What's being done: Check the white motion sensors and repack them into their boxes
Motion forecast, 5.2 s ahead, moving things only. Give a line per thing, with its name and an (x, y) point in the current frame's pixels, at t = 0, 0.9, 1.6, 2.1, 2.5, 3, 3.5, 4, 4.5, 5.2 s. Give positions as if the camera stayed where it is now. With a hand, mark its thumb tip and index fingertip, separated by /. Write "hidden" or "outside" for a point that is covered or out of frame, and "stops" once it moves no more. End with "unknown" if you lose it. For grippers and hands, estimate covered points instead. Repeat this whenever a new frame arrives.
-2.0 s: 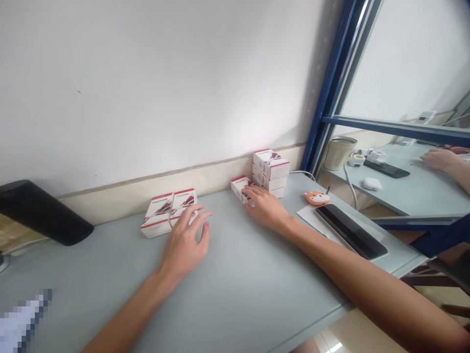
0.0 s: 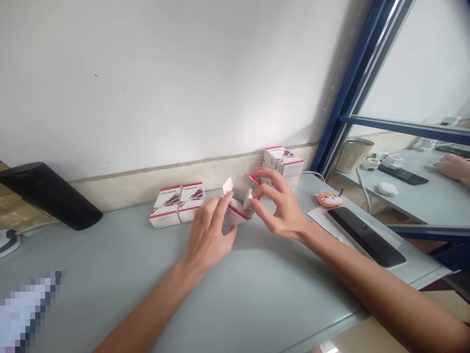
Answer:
white and red sensor box with flaps: (236, 206) (235, 208) (233, 202) (236, 203) (235, 205) (232, 206) (236, 206) (241, 212) (237, 207) (234, 191)
clear plastic bag: hidden hidden hidden hidden hidden hidden hidden hidden (260, 193) (290, 164)
white mounting bracket: hidden (240, 202) (267, 175) (262, 211) stops
small white swivel mount piece: hidden hidden (241, 198) (242, 199) (255, 202) (267, 204) hidden hidden hidden (271, 206)
left hand: (231, 218)/(233, 192) (227, 217)/(237, 195) (226, 215)/(227, 191) (226, 216)/(233, 194) (226, 219)/(242, 200) (224, 217)/(235, 194) (225, 219)/(243, 201) (230, 225)/(249, 202) (229, 221)/(243, 189) (232, 202)/(239, 181)
right hand: (253, 201)/(252, 203) (250, 206)/(243, 198) (268, 183)/(272, 180) (261, 193)/(259, 192) (250, 211)/(244, 207) (274, 203)/(267, 205) (252, 205)/(245, 207) (253, 204)/(242, 201) (254, 188)/(251, 192) (318, 142)/(308, 149)

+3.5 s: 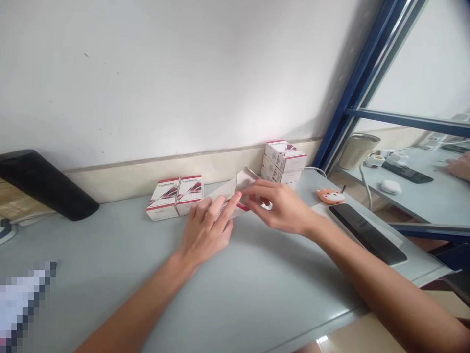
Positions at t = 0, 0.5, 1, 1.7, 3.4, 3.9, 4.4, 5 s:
white and red sensor box with flaps: (235, 200) (239, 206) (235, 201) (232, 185) (230, 191) stops
white motion sensor: hidden hidden hidden (287, 161) (212, 211) (214, 218) (225, 233) (229, 238)
clear plastic bag: hidden hidden (260, 188) (293, 158) (239, 160) (237, 166) (234, 176) (234, 176)
left hand: (223, 213)/(242, 195) (229, 219)/(249, 197) (227, 216)/(242, 182) (231, 196)/(238, 175) (203, 208)/(213, 202) (206, 210)/(222, 203) (217, 211)/(237, 219) (222, 214)/(238, 221)
right hand: (252, 200)/(244, 202) (253, 198)/(241, 196) (254, 182)/(251, 187) (324, 135)/(312, 142) (238, 157)/(241, 150) (240, 183)/(234, 189) (234, 194)/(233, 219) (251, 170)/(244, 188)

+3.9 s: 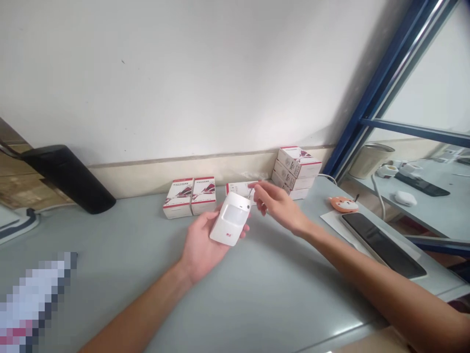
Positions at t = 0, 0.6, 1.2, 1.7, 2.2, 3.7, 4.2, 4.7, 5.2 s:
white motion sensor: (231, 219) (243, 233) (247, 239) (242, 241) (242, 247) (239, 245) (236, 236) (236, 239) (242, 233)
clear plastic bag: (255, 169) (254, 179) stops
left hand: (224, 210)/(238, 204) (235, 212)/(253, 221) (240, 215)/(255, 223) (239, 215)/(259, 239) (239, 223)/(257, 243) (235, 220)/(250, 237) (229, 213)/(247, 221) (229, 214)/(251, 224) (235, 214)/(251, 218)
right hand: (257, 185)/(249, 191) (253, 196)/(250, 220) (270, 173)/(260, 190) (330, 135)/(306, 154) (335, 134)/(328, 144) (308, 156)/(307, 171) (256, 204)/(259, 214) (253, 211)/(261, 220) (258, 201)/(263, 213)

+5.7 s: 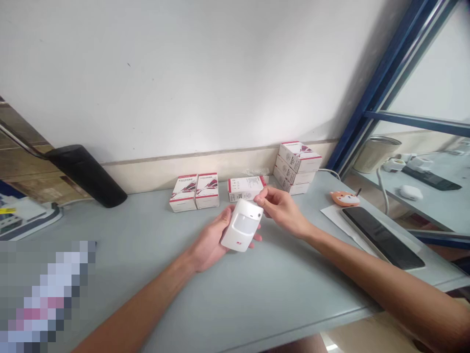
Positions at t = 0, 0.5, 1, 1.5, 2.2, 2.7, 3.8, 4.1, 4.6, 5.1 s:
white and red sensor box with flaps: (245, 187) (245, 187) (253, 183) (236, 207) (246, 199) (232, 216) stops
white motion sensor: (242, 226) (246, 204) (300, 152) (270, 192) (306, 156) (312, 150) (254, 223) (257, 220) (257, 220) (255, 214)
clear plastic bag: (252, 174) hidden hidden hidden hidden (255, 177) (235, 184) (232, 185) (227, 180) (230, 188)
left hand: (232, 205)/(248, 211) (238, 180)/(248, 189) (266, 191)/(267, 181) (254, 213)/(240, 206) (254, 218)/(250, 182) (259, 178)/(253, 164) (227, 175)/(241, 183) (229, 173)/(237, 180) (215, 170)/(230, 176) (216, 177)/(226, 174)
right hand: (256, 196)/(262, 207) (256, 196)/(250, 178) (292, 158)/(310, 147) (262, 210)/(283, 192) (321, 161)/(339, 154) (315, 157)/(339, 146) (251, 203)/(261, 199) (256, 200)/(265, 199) (252, 201)/(260, 203) (252, 199)/(261, 203)

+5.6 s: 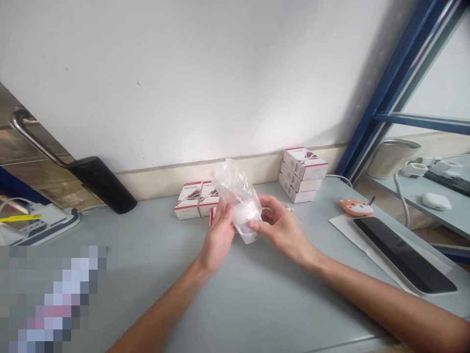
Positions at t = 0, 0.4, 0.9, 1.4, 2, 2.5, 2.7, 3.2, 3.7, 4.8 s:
white motion sensor: (246, 213) (239, 223) (241, 230) (239, 229) (224, 221) (220, 219) (220, 219) (241, 220) (257, 205) (239, 217)
clear plastic bag: (236, 194) (237, 211) (242, 219) (241, 224) (226, 222) (223, 219) (220, 218) (236, 219) (258, 202) (236, 217)
left hand: (231, 201)/(243, 191) (249, 234)/(243, 211) (246, 248)/(242, 224) (248, 253)/(242, 228) (226, 222)/(232, 208) (213, 221)/(222, 209) (217, 223)/(220, 202) (234, 237)/(192, 198) (274, 217)/(263, 189) (256, 200)/(261, 209)
right hand: (248, 221)/(253, 205) (254, 253)/(245, 213) (248, 247)/(248, 238) (244, 256)/(248, 242) (253, 213)/(258, 216) (248, 224)/(249, 227) (259, 214)/(251, 204) (262, 207)/(270, 212) (271, 191)/(277, 196) (262, 216)/(246, 196)

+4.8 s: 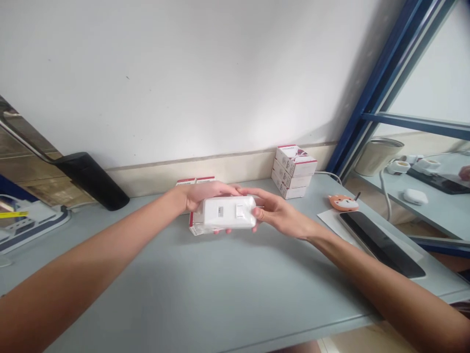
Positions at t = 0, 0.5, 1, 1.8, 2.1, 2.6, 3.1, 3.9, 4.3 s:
white and red sensor box with flaps: (198, 224) (198, 224) (218, 217) (234, 232) (229, 236) (216, 238) (219, 234) (216, 237) (210, 246)
white motion sensor: (229, 213) (252, 183) (263, 172) (235, 187) (230, 190) (225, 203) (224, 213) (221, 219) hidden
clear plastic bag: (226, 213) (249, 183) (260, 172) (232, 183) (228, 185) (225, 197) (224, 211) (221, 217) hidden
white mounting bracket: (270, 210) (270, 210) (270, 210) (270, 210) (270, 210) (270, 210) (270, 210) (263, 194) (207, 209)
left hand: (246, 197)/(251, 205) (234, 185)/(236, 190) (243, 214)/(238, 195) (235, 215)/(219, 197) (229, 198)/(226, 186) (218, 212)/(224, 190) (217, 214)/(217, 223) (205, 217)/(194, 217) (208, 223)/(199, 219)
right hand: (251, 211)/(236, 193) (271, 177)/(264, 170) (279, 174)/(273, 166) (259, 214)/(246, 217) (254, 217)/(239, 220) (245, 221)/(232, 203) (260, 202)/(248, 193) (269, 199)/(260, 195) (238, 218)/(195, 220)

